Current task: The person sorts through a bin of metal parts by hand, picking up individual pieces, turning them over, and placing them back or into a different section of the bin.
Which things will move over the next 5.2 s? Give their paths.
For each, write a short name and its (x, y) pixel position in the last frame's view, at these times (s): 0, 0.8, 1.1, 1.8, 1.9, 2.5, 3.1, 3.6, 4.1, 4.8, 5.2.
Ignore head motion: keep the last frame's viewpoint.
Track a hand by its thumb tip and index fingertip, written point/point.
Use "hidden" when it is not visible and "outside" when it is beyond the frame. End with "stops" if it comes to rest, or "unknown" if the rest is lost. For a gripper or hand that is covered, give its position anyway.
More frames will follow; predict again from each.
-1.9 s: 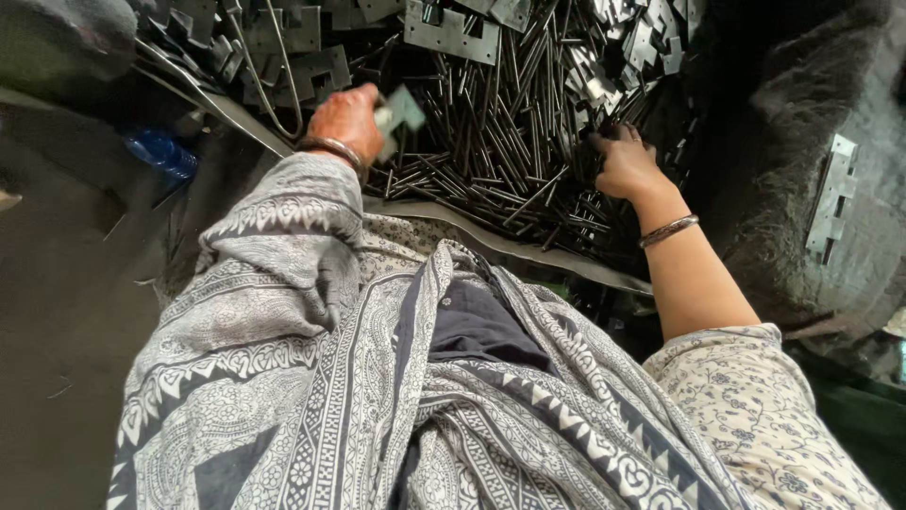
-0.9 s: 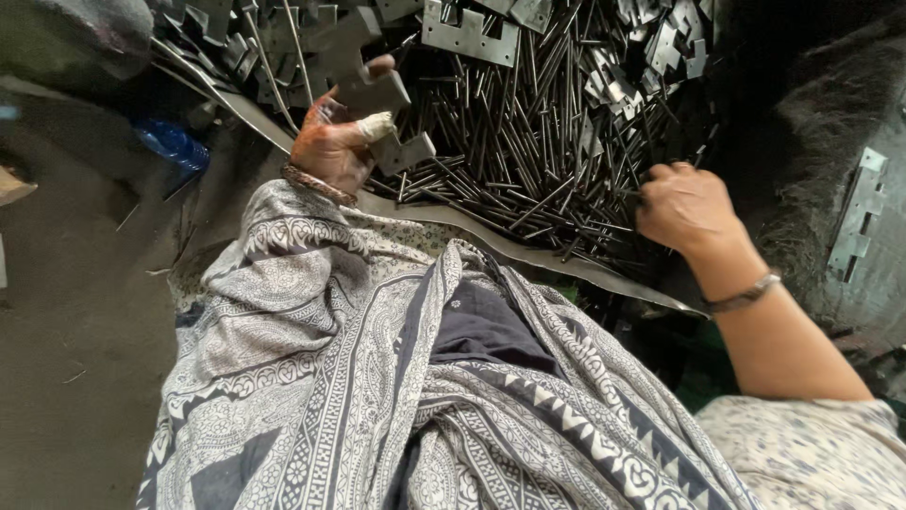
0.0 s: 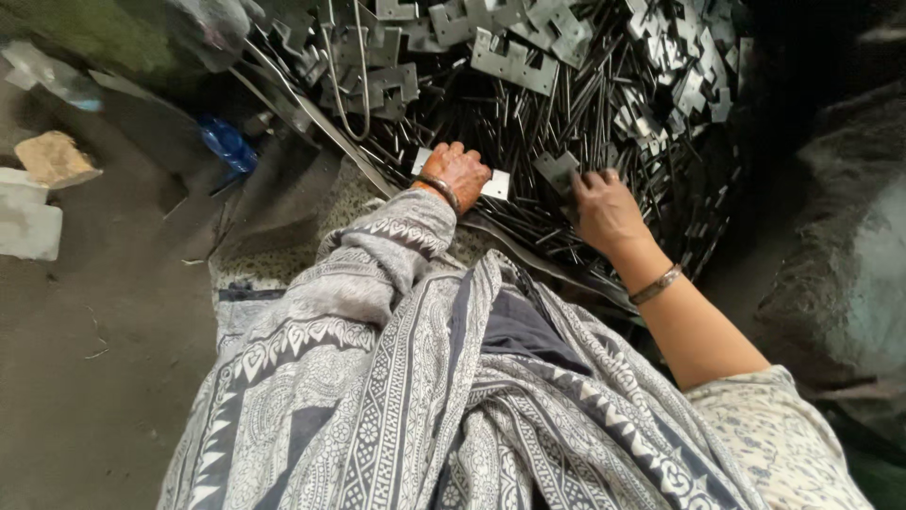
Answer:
notched metal hinge plate: (464, 173) (500, 164) (677, 128) (904, 265) (904, 265) hidden hidden hidden hidden hidden hidden
notched metal hinge plate: (561, 174) (509, 188) (676, 152) (903, 268) (903, 268) hidden hidden hidden hidden hidden hidden
notched metal hinge plate: hidden hidden hidden hidden (514, 153) (449, 177) (438, 176) (374, 116) (521, 173) outside outside
notched metal hinge plate: hidden hidden hidden hidden hidden (679, 129) (584, 193) (581, 171) (531, 185) outside (905, 305)
left hand: (468, 180)/(474, 177) (512, 145)/(528, 152) (467, 93)/(429, 51) (520, 141)/(510, 122) (514, 156)/(514, 130) (451, 173)/(454, 163) (447, 184)/(461, 175) (368, 79)/(384, 80) (511, 141)/(532, 131) (474, 67)/(433, 41) (524, 103)/(517, 92)
right hand: (576, 209)/(580, 167) (523, 202)/(520, 152) (697, 182)/(693, 144) (730, 165)/(769, 133) (677, 140)/(730, 104) (696, 151)/(703, 142) (611, 222)/(613, 171) (607, 191)/(594, 163) (547, 216)/(546, 165) outside (680, 219)/(753, 210)

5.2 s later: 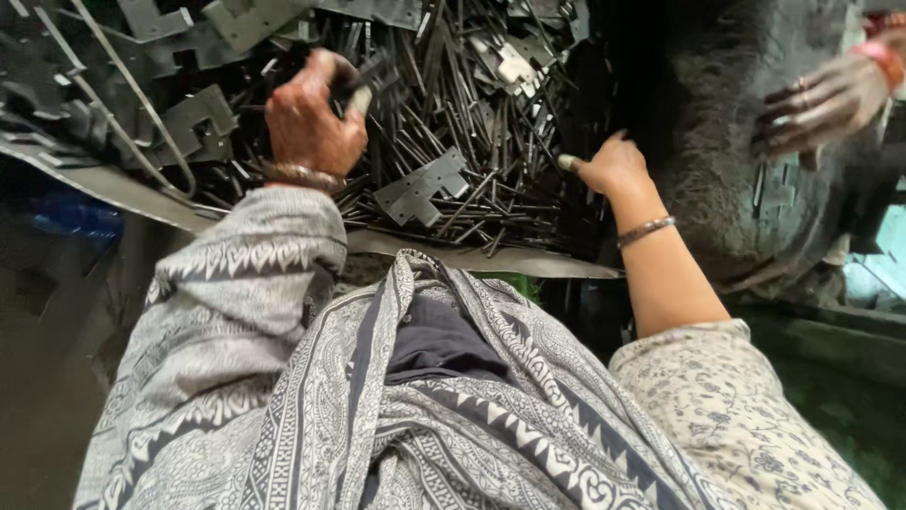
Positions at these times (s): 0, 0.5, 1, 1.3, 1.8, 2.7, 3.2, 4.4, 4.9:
notched metal hinge plate: (368, 78) (340, 170) (328, 152) (331, 150) (294, 108) (317, 114) (311, 105) (645, 48) (733, 151)
notched metal hinge plate: hidden hidden (635, 129) (592, 113) (473, 115) (437, 111) (480, 113) (637, 74) (734, 154)
notched metal hinge plate: hidden hidden hidden (573, 145) (370, 130) stops
left hand: (358, 86)/(344, 77) (319, 180)/(305, 161) (299, 161)/(282, 140) (302, 154)/(292, 137) (284, 155)/(249, 121) (301, 134)/(303, 101) (313, 145)/(321, 111) (285, 100)/(244, 78) (241, 105)/(222, 83)
right hand: (568, 158)/(633, 130) (604, 165)/(636, 152) (624, 161)/(639, 150) (589, 125)/(591, 104) (483, 137)/(488, 95) (458, 122)/(449, 105) (488, 79)/(489, 71) (651, 100)/(662, 64) (649, 77)/(689, 34)

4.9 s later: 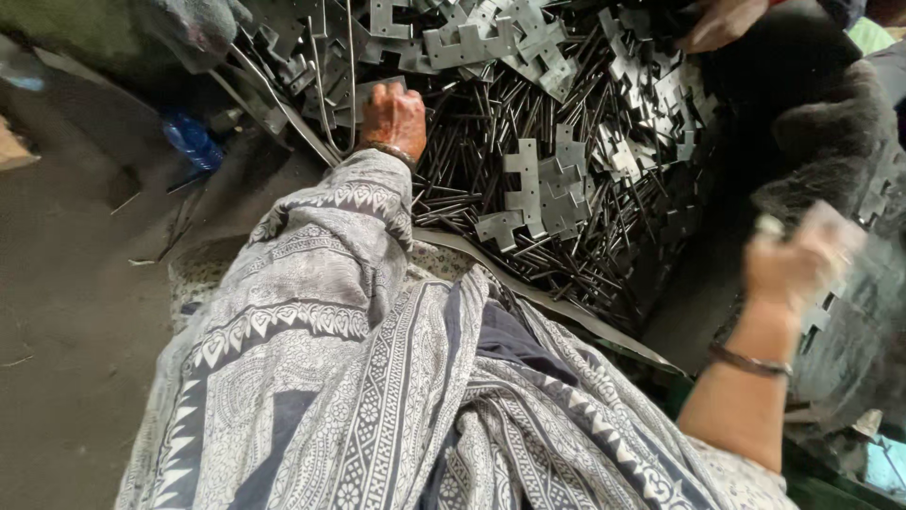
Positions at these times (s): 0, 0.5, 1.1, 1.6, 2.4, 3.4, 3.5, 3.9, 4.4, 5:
notched metal hinge plate: (525, 184) (520, 184) (521, 183) (584, 230) (599, 232) (858, 259) (889, 294) (822, 330) (822, 330) hidden
notched metal hinge plate: (379, 96) (381, 103) (341, 36) (428, 106) (504, 129) (858, 256) (889, 291) (822, 330) (822, 330) hidden
notched metal hinge plate: hidden hidden hidden hidden hidden hidden hidden (421, 136) (442, 113) (451, 193)
notched metal hinge plate: hidden hidden hidden hidden (554, 201) (554, 201) (554, 201) (554, 201) (571, 185) (587, 207)
left hand: (407, 119)/(400, 97) (407, 117)/(405, 105) (301, 26)/(314, 21) (383, 20)/(428, 45) (485, 134)/(493, 115) (424, 152)/(384, 113) (428, 158)/(389, 124) (432, 171)/(430, 145) (442, 130)/(434, 82) (448, 207)/(449, 195)
right hand: (756, 226)/(806, 205) (541, 217)/(535, 139) (535, 197)/(527, 150) (604, 222)/(601, 216) (613, 251)/(606, 226) (804, 263)/(851, 235) (847, 301)/(905, 276) (740, 257)/(766, 248) (570, 210)/(589, 192) (605, 221)/(604, 201)

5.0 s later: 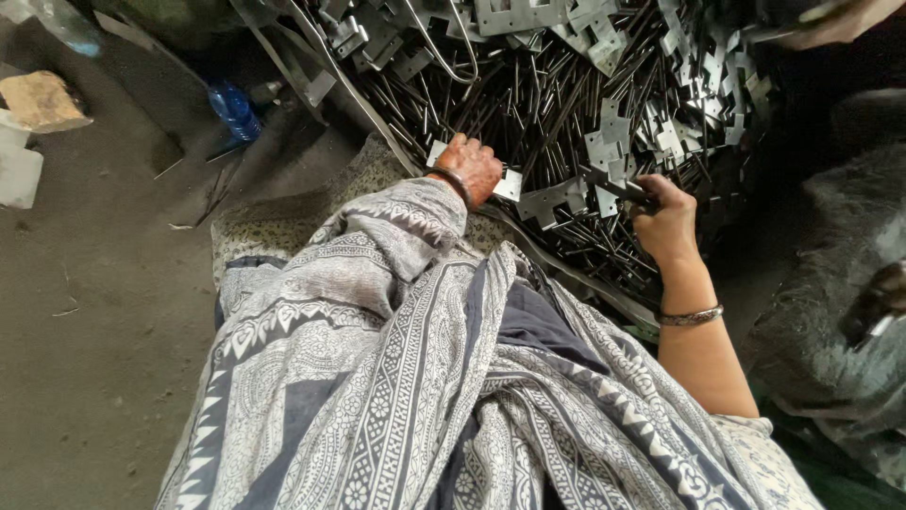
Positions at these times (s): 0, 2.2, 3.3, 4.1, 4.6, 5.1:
U-shaped metal rod: (446, 31) (446, 31) outside (448, 115) outside (550, 137)
left hand: (474, 184)/(475, 172) (21, 245)/(9, 248) (307, 182)/(298, 167) (400, 96)/(372, 59) (463, 125)/(450, 74) (487, 162)/(469, 66)
right hand: (637, 202)/(637, 181) (576, 21)/outside outside (518, 200)/(530, 116) (580, 63)/(609, 59) (540, 219)/(569, 172)

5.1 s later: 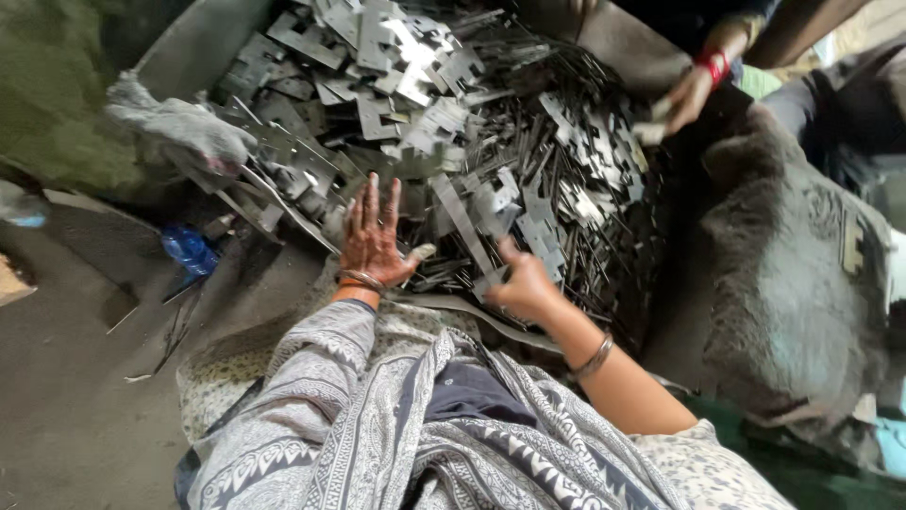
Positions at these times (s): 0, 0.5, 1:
U-shaped metal rod: (474, 227) (525, 235) (650, 202)
left hand: (428, 251)/(395, 179) (416, 264)/(400, 197) (396, 277)/(382, 219)
right hand: (485, 290)/(501, 244) (536, 306)/(548, 245) (620, 232)/(641, 230)

